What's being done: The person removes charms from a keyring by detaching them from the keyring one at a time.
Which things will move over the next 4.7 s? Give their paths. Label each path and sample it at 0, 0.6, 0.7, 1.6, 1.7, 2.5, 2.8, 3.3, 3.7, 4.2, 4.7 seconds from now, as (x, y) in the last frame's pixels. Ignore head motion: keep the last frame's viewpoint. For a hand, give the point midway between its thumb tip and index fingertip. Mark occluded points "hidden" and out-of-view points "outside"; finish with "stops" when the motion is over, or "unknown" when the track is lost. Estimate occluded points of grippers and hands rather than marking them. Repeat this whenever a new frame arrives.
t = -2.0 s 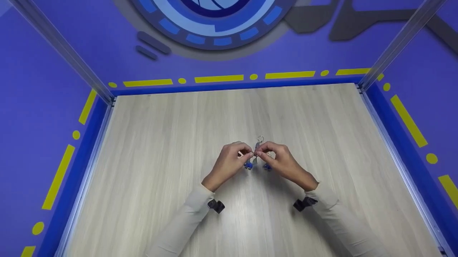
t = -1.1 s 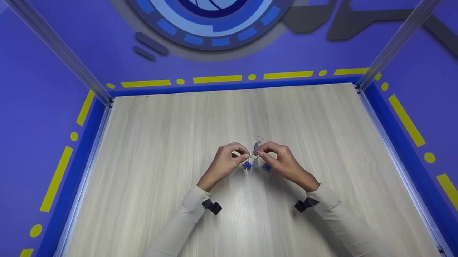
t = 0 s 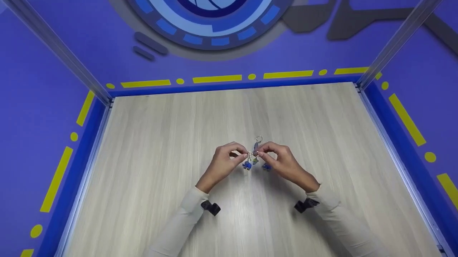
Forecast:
light blue-green charm with small ring: (255, 159) (254, 161) (254, 161) (253, 162) (252, 162) (256, 159) (250, 159) (247, 146) stops
silver metal keyring: (250, 155) (251, 157) (250, 157) (249, 155) (249, 155) (246, 155) (240, 160) (235, 161) (233, 160) (231, 168) (229, 159)
left hand: (250, 157) (253, 159) (253, 159) (250, 157) (250, 157) (246, 157) (240, 160) (236, 162) (233, 159) (231, 166) (229, 160)
right hand: (259, 157) (258, 159) (257, 159) (259, 160) (259, 161) (258, 159) (254, 156) (250, 142) (251, 137) (260, 139) (270, 140)

